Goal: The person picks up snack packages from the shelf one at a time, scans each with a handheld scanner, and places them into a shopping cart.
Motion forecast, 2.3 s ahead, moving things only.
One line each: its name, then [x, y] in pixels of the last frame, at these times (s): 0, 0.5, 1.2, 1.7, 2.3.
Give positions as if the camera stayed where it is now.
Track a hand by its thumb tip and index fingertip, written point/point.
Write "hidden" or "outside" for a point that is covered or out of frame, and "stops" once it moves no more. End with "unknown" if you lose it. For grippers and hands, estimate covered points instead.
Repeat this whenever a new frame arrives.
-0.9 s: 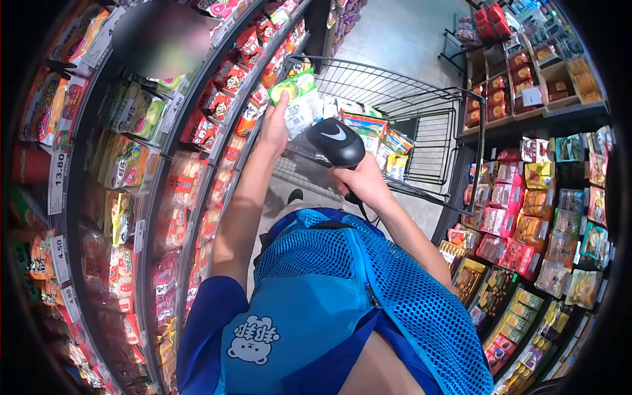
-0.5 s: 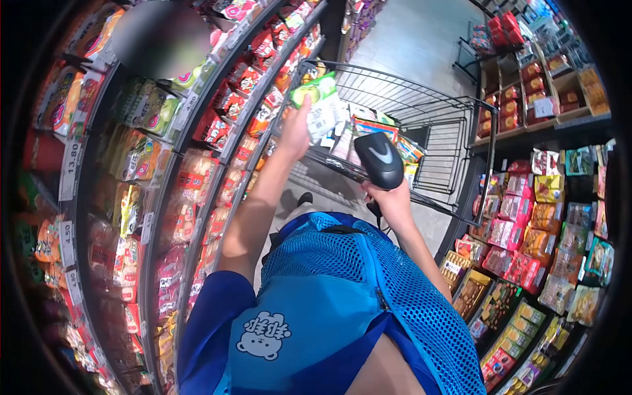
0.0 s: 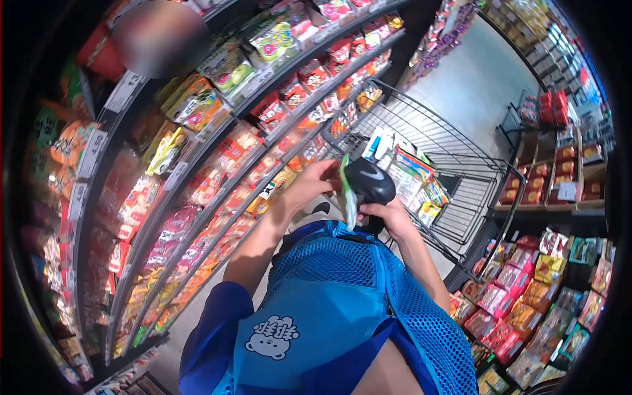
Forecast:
black handheld barcode scanner: [369, 183] [380, 184] [421, 218] [410, 237] [372, 288]
green and white snack packet: [348, 193] [227, 65] [237, 71] stops
black wire shopping cart: [423, 180] [423, 180] [423, 180] [415, 191] [383, 229]
left hand: [341, 184]/[347, 170] [220, 72]/[213, 81] [325, 146]/[319, 122] [345, 203]/[347, 183] [319, 235]/[314, 225]
right hand: [363, 209]/[359, 191] [370, 207]/[367, 184] [412, 231]/[421, 223] [401, 252]/[409, 241] [361, 297]/[368, 294]

